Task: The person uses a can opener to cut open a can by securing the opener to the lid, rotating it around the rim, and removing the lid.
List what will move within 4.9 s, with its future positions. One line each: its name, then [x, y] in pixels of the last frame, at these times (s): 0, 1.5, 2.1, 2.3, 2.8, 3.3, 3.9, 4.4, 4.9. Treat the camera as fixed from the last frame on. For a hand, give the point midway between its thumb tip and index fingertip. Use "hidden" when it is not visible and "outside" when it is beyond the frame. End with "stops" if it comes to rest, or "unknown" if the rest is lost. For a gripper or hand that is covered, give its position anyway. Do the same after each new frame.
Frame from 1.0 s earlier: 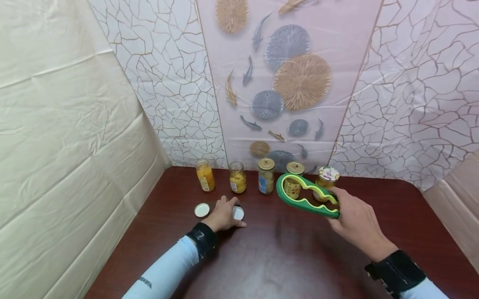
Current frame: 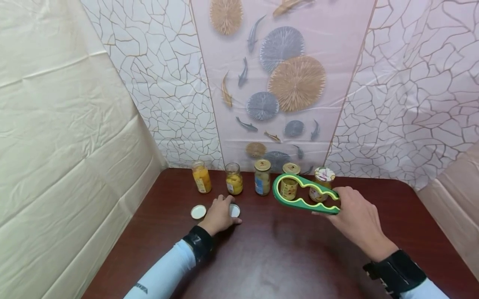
green and yellow jar opener: [305, 194] [293, 184] [290, 186] [289, 187] [279, 194] [274, 195] [272, 199] [276, 212] [277, 212]
blue-label glass jar of pale fruit: [262, 181] [260, 177] [263, 185] [265, 198] [268, 210] [270, 213] [269, 217] [273, 234] [272, 232]
gold jar lid with white inside: [262, 164] [261, 165] [265, 172] [267, 183] [272, 195] [278, 196] [276, 201] [282, 210] [282, 210]
left hand: [243, 209] [268, 173] [270, 179] [274, 190] [277, 200] [282, 203] [281, 208] [285, 222] [285, 219]
right hand: [327, 204] [313, 195] [312, 196] [312, 197] [307, 202] [303, 208] [305, 213] [306, 210] [306, 209]

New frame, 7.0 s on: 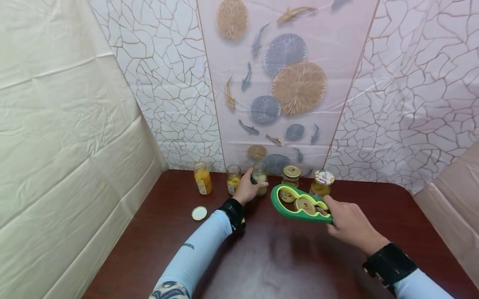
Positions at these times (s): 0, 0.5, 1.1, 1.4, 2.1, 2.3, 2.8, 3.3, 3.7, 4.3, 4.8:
green and yellow jar opener: [301, 204] [297, 206] [298, 206] [299, 207] [290, 214] [285, 218] [284, 220] [284, 223] [287, 226] [290, 217] [298, 207]
gold jar lid with white inside: [305, 206] [302, 208] [302, 208] [303, 209] [294, 215] [289, 219] [289, 221] [289, 224] [292, 228] [279, 209] [265, 218]
left hand: [265, 174] [266, 174] [263, 179] [264, 196] [276, 212] [285, 213] [292, 216] [290, 220] [293, 224] [287, 213] [271, 217]
right hand: [328, 212] [324, 215] [324, 215] [326, 215] [319, 221] [315, 224] [311, 223] [310, 225] [314, 231] [315, 220] [323, 215]

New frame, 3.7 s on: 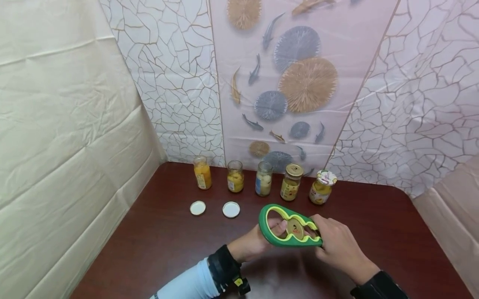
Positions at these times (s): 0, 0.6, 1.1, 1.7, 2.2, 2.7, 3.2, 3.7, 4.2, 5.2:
green and yellow jar opener: [289, 226] [292, 217] [301, 207] [312, 209] [323, 207] [328, 200] [329, 202] [320, 195] [298, 193] [294, 199]
gold jar lid with white inside: [295, 228] [282, 208] [265, 216] [262, 215] hidden hidden hidden hidden [258, 212] [258, 212]
yellow-label glass jar: [290, 185] [290, 185] [290, 185] [290, 185] [290, 185] [293, 183] [295, 183] [290, 194] [291, 207] [287, 215]
gold jar lid with white inside: [294, 169] [294, 169] [294, 169] [294, 169] [294, 169] [294, 170] [298, 170] [295, 177] [301, 193] [301, 202]
left hand: [297, 225] [290, 213] [271, 215] [269, 214] [283, 201] [297, 183] [302, 183] [301, 190] [301, 203] [301, 212]
right hand: [317, 232] [318, 221] [326, 216] [329, 214] [342, 213] [345, 208] [347, 211] [339, 200] [327, 197] [326, 213]

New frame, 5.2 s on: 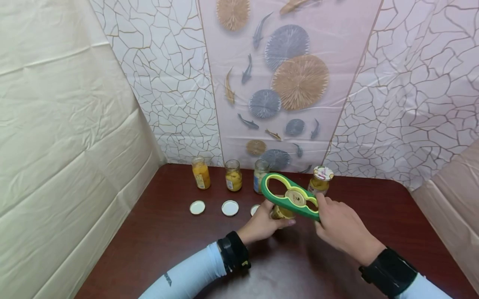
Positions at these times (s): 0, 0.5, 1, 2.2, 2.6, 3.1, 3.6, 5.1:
green and yellow jar opener: [290, 196] [288, 205] [291, 208] [320, 193] [325, 192] [318, 195] [315, 199] [294, 216]
yellow-label glass jar: [283, 212] [285, 225] [286, 229] [290, 196] [288, 182] stops
gold jar lid with white inside: [296, 198] [294, 206] [296, 209] [325, 194] [330, 194] [323, 197] [319, 200] [299, 217]
left hand: [298, 208] [296, 217] [297, 217] [299, 196] [296, 181] [292, 180] [285, 204] [303, 208]
right hand: [322, 209] [320, 206] [320, 207] [346, 202] [350, 202] [344, 204] [341, 206] [321, 218]

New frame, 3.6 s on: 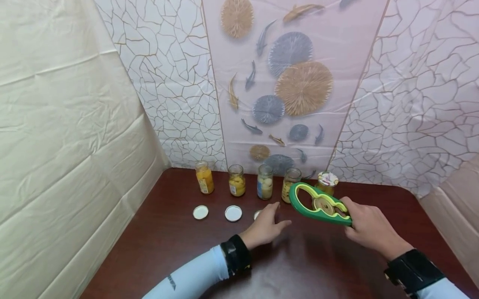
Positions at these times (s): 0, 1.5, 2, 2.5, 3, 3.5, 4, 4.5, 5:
green and yellow jar opener: [319, 204] [297, 222] [316, 199] [338, 187] [343, 188] [345, 193] [343, 192] [340, 195] [349, 201]
gold jar lid with white inside: [323, 206] [303, 223] [290, 225] [273, 230] [287, 241] [290, 226] [287, 220] stops
left hand: [289, 209] [306, 214] [295, 214] [281, 220] [297, 239] [299, 229] [297, 222] stops
right hand: [345, 212] [325, 224] [339, 210] [350, 202] [352, 203] [354, 207] [350, 206] [346, 207] [356, 215]

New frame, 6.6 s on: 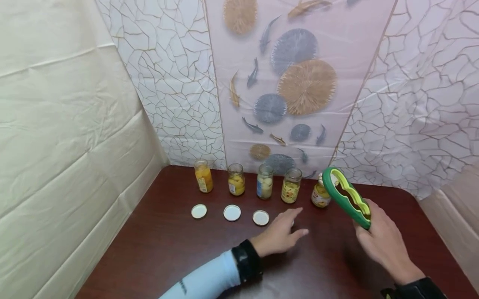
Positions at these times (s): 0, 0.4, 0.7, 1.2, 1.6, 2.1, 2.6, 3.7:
green and yellow jar opener: [347, 197] [351, 198] [342, 200] [337, 199] [319, 203] [315, 205] [313, 207] [310, 208]
yellow fruit jar with patterned white lid: [321, 193] [321, 193] [324, 188] [323, 202] [313, 215] [311, 218] [310, 219] [306, 222]
left hand: [308, 217] [324, 192] [328, 190] [328, 205] [318, 216] [318, 219] [318, 220] [314, 219]
right hand: [358, 208] [361, 208] [357, 209] [362, 205] [349, 205] [344, 208] [341, 211] [332, 217]

